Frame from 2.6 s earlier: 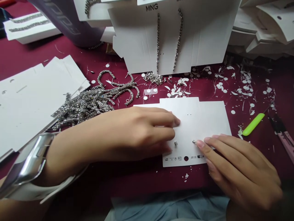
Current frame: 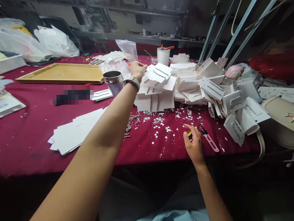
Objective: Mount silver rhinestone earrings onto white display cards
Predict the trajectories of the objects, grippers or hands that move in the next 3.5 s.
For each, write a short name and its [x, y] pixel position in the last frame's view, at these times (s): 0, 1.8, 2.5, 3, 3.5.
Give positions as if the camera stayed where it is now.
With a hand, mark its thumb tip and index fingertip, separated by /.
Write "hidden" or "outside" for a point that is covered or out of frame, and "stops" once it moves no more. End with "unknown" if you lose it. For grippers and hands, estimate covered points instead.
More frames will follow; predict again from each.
white display card with earrings: [158, 74] [161, 97] stops
white MNG display card: [78, 130] hidden [162, 154] [163, 154] [162, 145]
right hand: [186, 133]/[184, 126] [184, 134]/[183, 129] [161, 114]/[157, 112] [136, 114]/[136, 117] [146, 110]/[145, 112]

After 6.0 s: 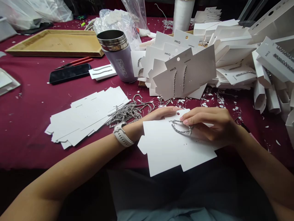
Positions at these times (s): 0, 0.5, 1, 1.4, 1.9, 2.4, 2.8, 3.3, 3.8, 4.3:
white MNG display card: [178, 142] [180, 135] [181, 135] [182, 135] [183, 134] [184, 134] [184, 134] [184, 132] [181, 134] [180, 133]
silver rhinestone earring: [180, 131] [179, 125] [184, 122] [188, 121] [193, 118] [193, 120] [193, 121] [193, 122] [191, 126] [190, 124]
silver rhinestone earring: [185, 124] [190, 121] [199, 112] hidden hidden hidden hidden [202, 109] [202, 115] [200, 115]
right hand: [192, 124]/[186, 129] [190, 118]/[181, 113] [204, 101]/[188, 103] [183, 123]/[181, 120] [189, 113]/[181, 111] [187, 118]/[184, 118] [186, 120]/[185, 121] [200, 97]/[196, 97] [192, 106]/[191, 108] [191, 115]/[193, 116]

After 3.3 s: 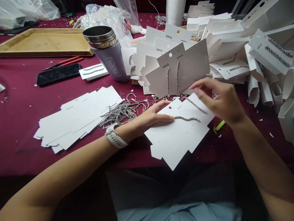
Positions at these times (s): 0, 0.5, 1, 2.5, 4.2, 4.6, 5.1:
silver rhinestone earring: [187, 119] [185, 123] [185, 122] [180, 129] hidden hidden hidden
silver rhinestone earring: [196, 106] [197, 112] [194, 112] [193, 131] hidden hidden hidden
left hand: [177, 119]/[175, 106] [175, 120]/[175, 108] [175, 119]/[175, 107] [178, 117]/[172, 110] [176, 149]/[173, 139] [181, 140]/[179, 136] [175, 146]/[176, 140]
right hand: [193, 93]/[189, 94] [186, 103]/[185, 105] [186, 112]/[187, 113] [184, 117]/[187, 108] [203, 137]/[187, 135] [199, 118]/[200, 126] [166, 100]/[162, 101]

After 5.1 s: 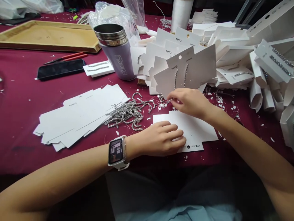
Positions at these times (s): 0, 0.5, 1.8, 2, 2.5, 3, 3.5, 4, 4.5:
white MNG display card: [187, 129] [186, 131] [182, 128] stops
left hand: [182, 147]/[183, 141] [181, 147]/[183, 140] [177, 150]/[184, 140] [177, 151]/[184, 140] [177, 151]/[176, 142] [177, 150]/[178, 140] [176, 150]/[171, 142] [177, 150]/[180, 140] [176, 149]/[179, 141]
right hand: [173, 101]/[169, 101] [165, 102]/[165, 104] [185, 134]/[185, 140] [184, 135]/[186, 140] [180, 136]/[184, 142] [183, 136]/[186, 140] [179, 138]/[183, 141] [184, 138]/[177, 135] [183, 137]/[180, 135]

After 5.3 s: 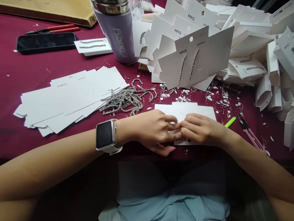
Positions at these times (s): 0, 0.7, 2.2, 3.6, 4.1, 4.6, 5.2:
left hand: [174, 146]/[177, 138] [175, 137]/[177, 138] [176, 135]/[182, 134] stops
right hand: [181, 132]/[186, 135] [181, 127]/[184, 129] [187, 128]/[183, 128] [187, 129]/[182, 127] [186, 130]/[182, 129] [189, 129]/[185, 130] [186, 128]/[186, 135]

